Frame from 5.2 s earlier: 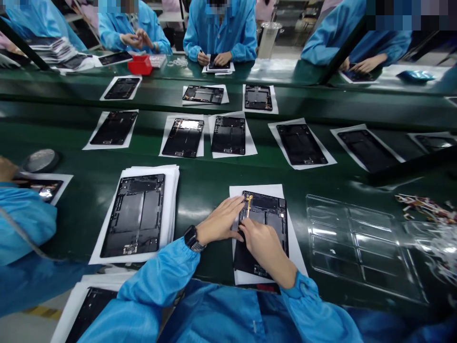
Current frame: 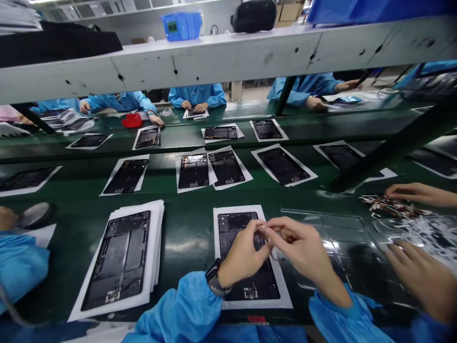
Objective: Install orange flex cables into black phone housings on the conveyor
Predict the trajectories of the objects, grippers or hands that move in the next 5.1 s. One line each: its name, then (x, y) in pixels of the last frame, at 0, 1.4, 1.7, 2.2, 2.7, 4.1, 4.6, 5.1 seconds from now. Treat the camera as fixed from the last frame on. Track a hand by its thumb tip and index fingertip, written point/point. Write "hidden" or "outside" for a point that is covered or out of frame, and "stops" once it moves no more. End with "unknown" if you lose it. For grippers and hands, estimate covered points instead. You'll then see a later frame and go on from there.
orange flex cable: (263, 229) (224, 227) (225, 226) (225, 227) (226, 229) (226, 228) (227, 234) (228, 236)
left hand: (273, 244)/(270, 227) (223, 240)/(226, 237) (224, 241)/(228, 237) (223, 243)/(228, 238) (226, 249)/(231, 243) (226, 250)/(231, 239) (226, 260)/(232, 246) (224, 262)/(232, 251)
right hand: (268, 229)/(268, 228) (224, 218)/(221, 218) (224, 220)/(225, 212) (224, 221)/(225, 212) (224, 220)/(227, 212) (240, 231)/(238, 232) (249, 241)/(250, 244) (247, 246)/(245, 241)

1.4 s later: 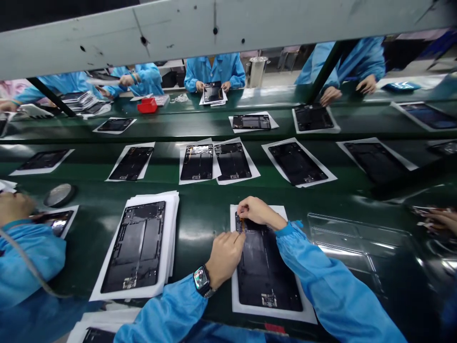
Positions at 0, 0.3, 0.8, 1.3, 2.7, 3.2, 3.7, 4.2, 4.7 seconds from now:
orange flex cable: (243, 226) (243, 225) (243, 226) (245, 228) (246, 228) (247, 234) (248, 236) (244, 233) (243, 233)
left hand: (241, 240)/(244, 237) (242, 242)/(247, 238) (242, 244)/(247, 238) (244, 249)/(249, 243) (245, 251)/(250, 240) (244, 261)/(251, 248) (242, 264)/(251, 253) (240, 258)/(242, 229) (245, 269)/(242, 226)
right hand: (242, 215)/(239, 215) (242, 217)/(243, 210) (242, 219)/(243, 210) (242, 217)/(246, 209) (263, 233)/(260, 235) (272, 245)/(273, 248) (270, 251)/(267, 245) (248, 253)/(247, 258) (244, 252)/(243, 254)

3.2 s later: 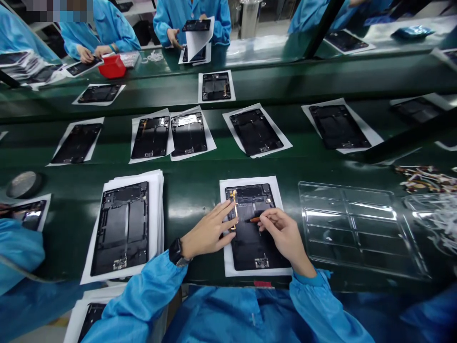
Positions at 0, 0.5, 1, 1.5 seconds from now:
left hand: (234, 234)/(241, 221) (232, 236)/(241, 226) (230, 231)/(231, 204) (235, 240)/(231, 201)
right hand: (261, 217)/(262, 219) (258, 222)/(256, 217) (237, 226)/(236, 231) (233, 226)/(232, 227)

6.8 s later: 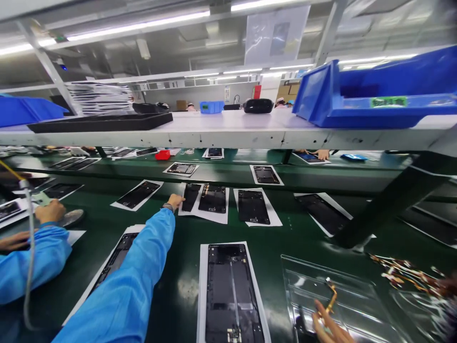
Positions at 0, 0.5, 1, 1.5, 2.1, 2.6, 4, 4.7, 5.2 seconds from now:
black housing on white sheet: hidden (127, 254) (126, 263) stops
orange flex cable: (331, 297) (331, 297) (327, 297) (350, 332) (227, 263) (217, 255) (221, 256) (222, 255) (223, 251)

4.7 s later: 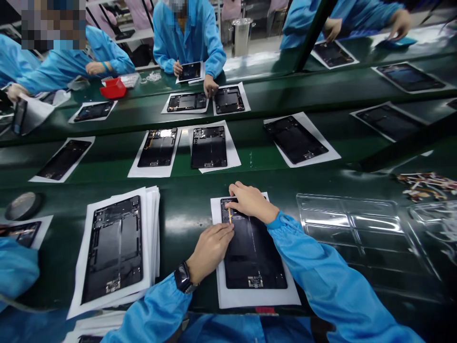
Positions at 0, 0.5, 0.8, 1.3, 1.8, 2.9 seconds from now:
orange flex cable: (230, 215) (231, 212) (229, 217) (227, 219) (226, 223) (224, 235)
left hand: (231, 239)/(236, 235) (231, 239)/(237, 228) (226, 247)/(236, 236) (229, 252)/(229, 223) (230, 256)/(226, 220) (229, 227)/(229, 212)
right hand: (228, 205)/(233, 197) (247, 214)/(236, 216) (248, 236)/(250, 240) (231, 241)/(228, 243) (229, 244)/(227, 245) (241, 246)/(238, 241)

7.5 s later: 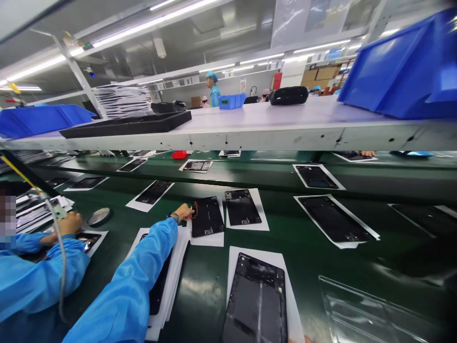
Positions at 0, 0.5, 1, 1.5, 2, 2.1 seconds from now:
black housing on white sheet: (207, 216) (206, 213) (201, 193) (188, 198) stops
orange flex cable: (195, 210) (193, 207) (188, 202) (181, 195) stops
orange flex cable: hidden hidden outside outside (281, 301) (261, 294)
left hand: (197, 210)/(194, 211) (193, 208)/(190, 209) (208, 191)/(207, 193) (258, 260)/(255, 262) (287, 310)/(285, 300) (276, 319)/(270, 300)

